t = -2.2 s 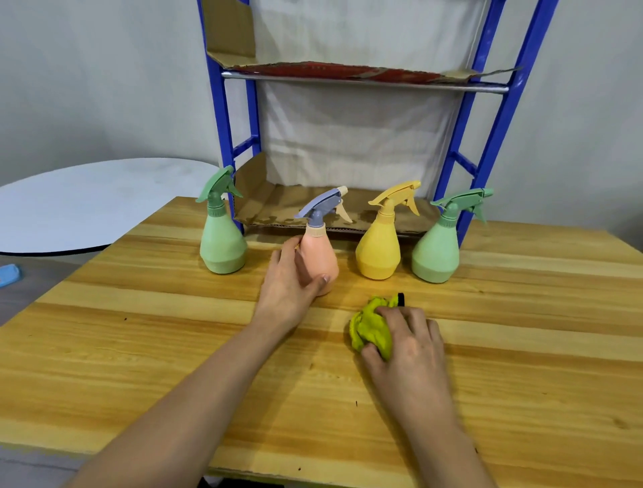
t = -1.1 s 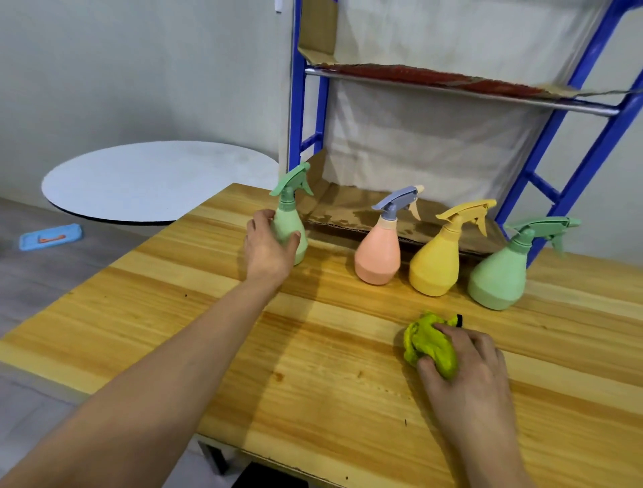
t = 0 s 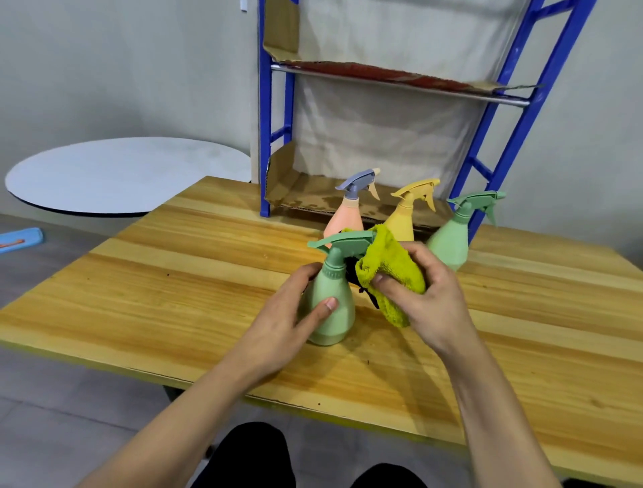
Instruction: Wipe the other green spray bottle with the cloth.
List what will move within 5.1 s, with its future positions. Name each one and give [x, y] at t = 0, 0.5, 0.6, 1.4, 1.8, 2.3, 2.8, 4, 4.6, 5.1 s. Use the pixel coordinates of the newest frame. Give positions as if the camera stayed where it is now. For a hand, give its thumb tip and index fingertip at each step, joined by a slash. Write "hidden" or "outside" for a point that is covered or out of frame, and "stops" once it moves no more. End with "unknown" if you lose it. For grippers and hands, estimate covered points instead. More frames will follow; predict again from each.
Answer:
yellow-green cloth: [390, 270] [383, 273] [386, 275] [324, 252] [307, 241] [342, 245] [389, 216] [432, 286] [380, 240] [369, 313]
right hand: [369, 278]/[381, 253] [368, 275]/[371, 263] [366, 277]/[369, 264] [327, 266]/[310, 221] [306, 245]/[323, 227] [336, 267]/[334, 229] [365, 230]/[373, 214] [410, 287]/[435, 272] [375, 250]/[394, 219] [371, 313]/[375, 290]

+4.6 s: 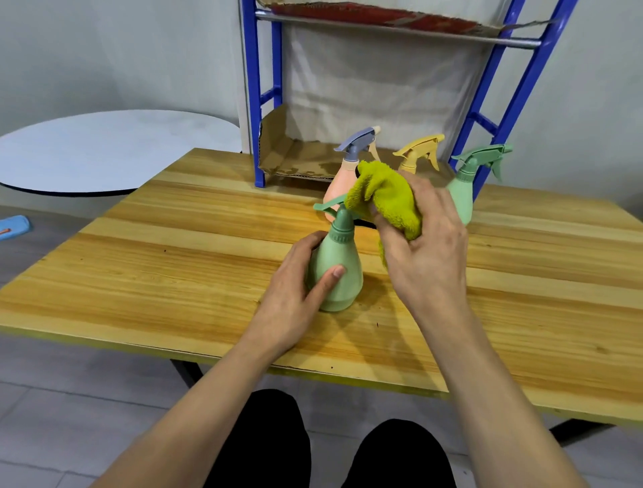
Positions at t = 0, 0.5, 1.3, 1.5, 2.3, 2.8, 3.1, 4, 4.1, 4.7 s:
yellow-green cloth: [388, 198] [377, 276] [363, 275] [365, 268] [381, 280] [362, 253] [363, 247] [385, 270] [367, 256] [368, 274]
left hand: [339, 267]/[326, 234] [334, 257]/[330, 232] [331, 255]/[325, 232] [334, 256]/[328, 233] [356, 254]/[324, 236] [331, 261]/[334, 228] [336, 262]/[339, 227] [328, 264]/[332, 227] [332, 265]/[335, 232] [335, 266]/[327, 231]
right hand: [383, 209]/[402, 175] [380, 276]/[383, 252] [365, 275]/[355, 253] [371, 263]/[358, 251] [383, 295]/[385, 263] [369, 264]/[364, 239] [366, 252]/[363, 223] [386, 262]/[385, 237] [372, 250]/[369, 226] [370, 290]/[371, 256]

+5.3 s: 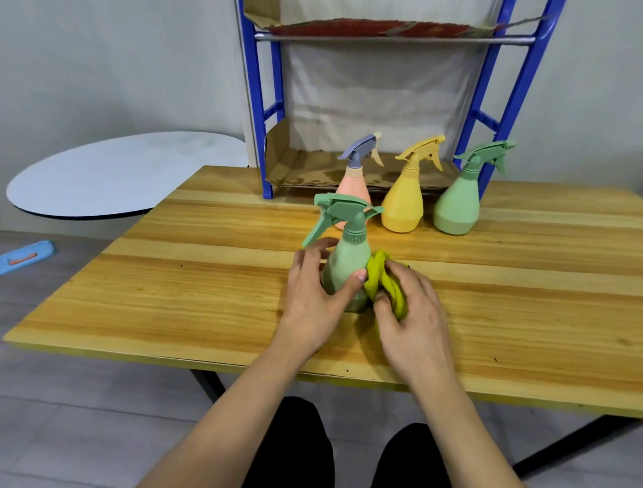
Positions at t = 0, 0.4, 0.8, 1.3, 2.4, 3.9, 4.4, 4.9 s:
green spray bottle: [350, 262] [351, 262] [345, 264] [348, 261] [345, 257] [339, 256] [344, 250] [344, 253]
yellow-green cloth: [385, 282] [400, 288] [376, 259] [382, 266] [373, 285] [380, 262] [371, 287] [384, 266]
left hand: [366, 274]/[339, 239] [323, 249]/[327, 221] [345, 271]/[342, 229] [358, 269]/[347, 233] [343, 265]/[332, 231] [347, 284]/[333, 236] [370, 263]/[324, 243] [350, 279]/[334, 226]
right hand: [383, 297]/[387, 260] [408, 284]/[408, 254] [369, 260]/[373, 222] [380, 283]/[376, 244] [376, 302]/[373, 270] [378, 285]/[373, 276] [377, 310]/[372, 302] [381, 285]/[378, 277]

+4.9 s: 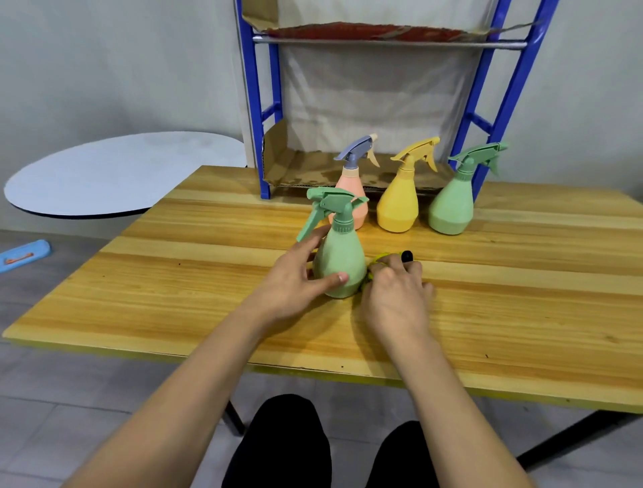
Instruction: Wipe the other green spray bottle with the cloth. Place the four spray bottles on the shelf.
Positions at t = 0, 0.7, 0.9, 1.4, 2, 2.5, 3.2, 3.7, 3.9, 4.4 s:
green spray bottle: [341, 252] [289, 201] [294, 190] [294, 191] [294, 191] [294, 191] [294, 191] [294, 191] [294, 191] [299, 190]
yellow-green cloth: [380, 265] [354, 276] [352, 275] [340, 271] [314, 286] [185, 287] [159, 293] [130, 291] [133, 285] [133, 285]
left hand: [346, 277]/[331, 225] [308, 218]/[271, 190] [312, 206]/[276, 182] [293, 237]/[284, 236] [309, 268]/[292, 284] [165, 277]/[155, 260] [129, 296]/[146, 275] [180, 274]/[187, 258] [245, 245]/[252, 231] [297, 190]/[287, 159]
right hand: [376, 283]/[374, 275] [359, 298]/[359, 262] [356, 299]/[353, 264] [318, 272]/[341, 250] [317, 261]/[332, 257] [193, 268]/[210, 242] [142, 309]/[159, 272] [215, 269]/[210, 257] [289, 235]/[283, 227] [333, 180]/[362, 173]

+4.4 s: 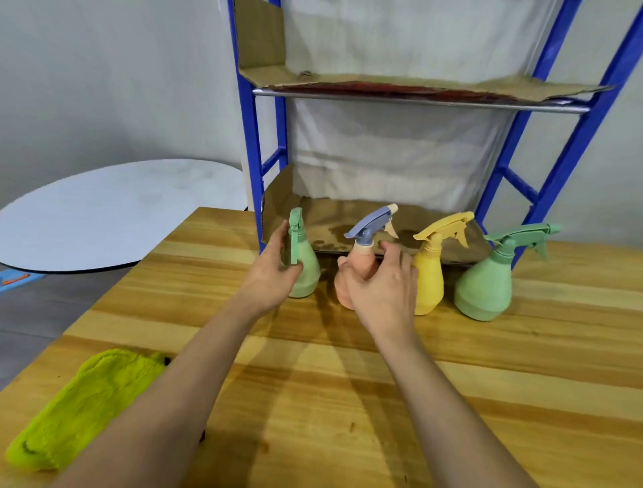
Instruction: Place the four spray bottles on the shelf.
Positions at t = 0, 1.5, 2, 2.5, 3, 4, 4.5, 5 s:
green spray bottle: [302, 262] [360, 53] [377, 4] [378, 32] [379, 35] [379, 33] [374, 36] [374, 36]
pink spray bottle: [357, 268] [490, 63] [485, 14] [463, 36] [462, 37] [466, 33] stops
yellow spray bottle: [428, 276] [428, 276] [428, 276] [428, 276] [428, 276] [428, 276] [428, 276] [413, 275]
left hand: [299, 265]/[289, 226] [401, 76]/[344, 13] [409, 12]/outside [406, 51]/[358, 19] [401, 59]/[359, 20] [400, 58]/[361, 15] [410, 93]/[413, 64] [423, 277]/[410, 245]
right hand: [343, 260]/[377, 247] [495, 23]/outside outside [442, 38]/[482, 9] [442, 45]/[483, 13] [448, 44]/[496, 6] [534, 60]/[549, 35] [485, 272]/[519, 272]

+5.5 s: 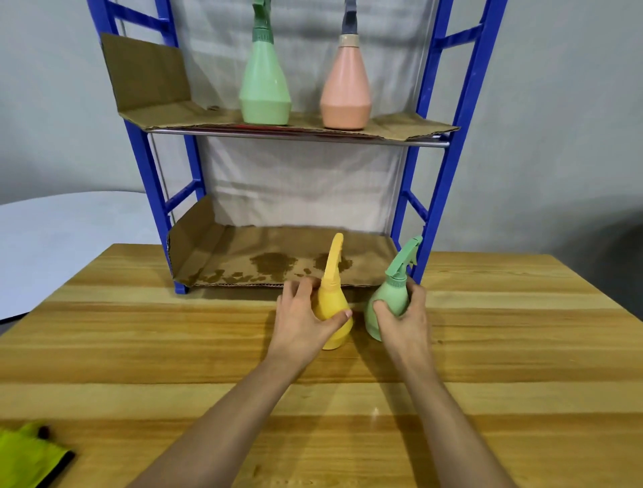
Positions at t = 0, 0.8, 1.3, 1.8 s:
yellow spray bottle: [332, 304] [286, 254] [273, 236] [272, 237]
green spray bottle: [389, 300] [356, 257] [338, 237] [333, 238]
left hand: [351, 314]/[319, 282] [306, 272]/[272, 235] [287, 255]/[262, 224] [285, 256]/[261, 225]
right hand: [376, 301]/[404, 280] [347, 248]/[365, 235] [326, 237]/[347, 219] [322, 241]/[343, 221]

